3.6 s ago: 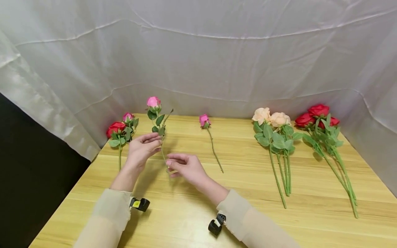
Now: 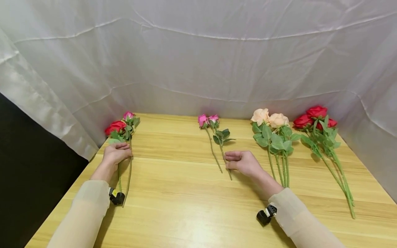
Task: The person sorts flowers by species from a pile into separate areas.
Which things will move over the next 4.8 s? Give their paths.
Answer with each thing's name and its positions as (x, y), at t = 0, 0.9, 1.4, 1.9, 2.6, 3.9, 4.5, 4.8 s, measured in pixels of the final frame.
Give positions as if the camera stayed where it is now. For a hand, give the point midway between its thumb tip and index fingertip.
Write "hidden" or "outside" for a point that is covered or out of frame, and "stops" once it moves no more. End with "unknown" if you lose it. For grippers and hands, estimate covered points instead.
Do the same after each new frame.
long-stemmed pink rose: (131, 157) (133, 151) (146, 139) (175, 138) (209, 143) (229, 144) (236, 155) (235, 157)
left hand: (131, 148) (133, 142) (145, 131) (173, 129) (207, 136) (185, 133) (153, 135) (140, 136)
right hand: (226, 159) (234, 151) (241, 141) (222, 146) (211, 157) (233, 158) (239, 164) (238, 165)

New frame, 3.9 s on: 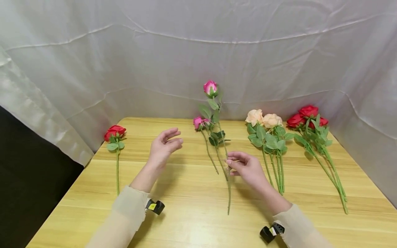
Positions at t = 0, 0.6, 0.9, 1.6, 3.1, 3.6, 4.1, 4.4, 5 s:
long-stemmed pink rose: (224, 145) (231, 155) (230, 157) (230, 162) stops
red rose: (118, 160) (118, 160) (118, 160) (118, 160) (118, 160) (122, 159) (134, 151) (145, 145) (167, 141)
left hand: (181, 135) (149, 138) (135, 140) (119, 146) (117, 153) (122, 150) (133, 141) (142, 136) (165, 132)
right hand: (228, 158) (235, 165) (234, 165) (232, 168) (223, 142) (212, 136) (199, 136) (192, 138) (177, 151)

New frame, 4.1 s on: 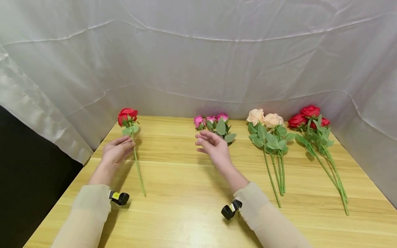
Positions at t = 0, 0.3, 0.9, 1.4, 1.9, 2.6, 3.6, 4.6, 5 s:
red rose: (135, 149) (145, 144) (168, 140) (177, 140) (187, 138) (229, 131) (300, 142) (315, 149) (315, 149)
left hand: (133, 139) (143, 135) (165, 131) (175, 131) (185, 128) (208, 133) (214, 141) (215, 146) (215, 146)
right hand: (200, 135) (193, 137) (178, 150) (179, 152) (189, 150) (230, 144) (300, 152) (322, 160) (322, 160)

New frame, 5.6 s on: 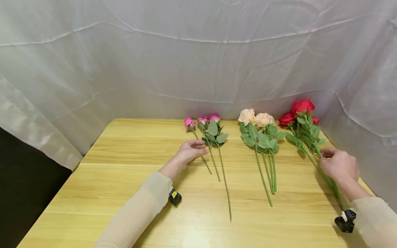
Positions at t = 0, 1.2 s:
red rose: (313, 141) (303, 148)

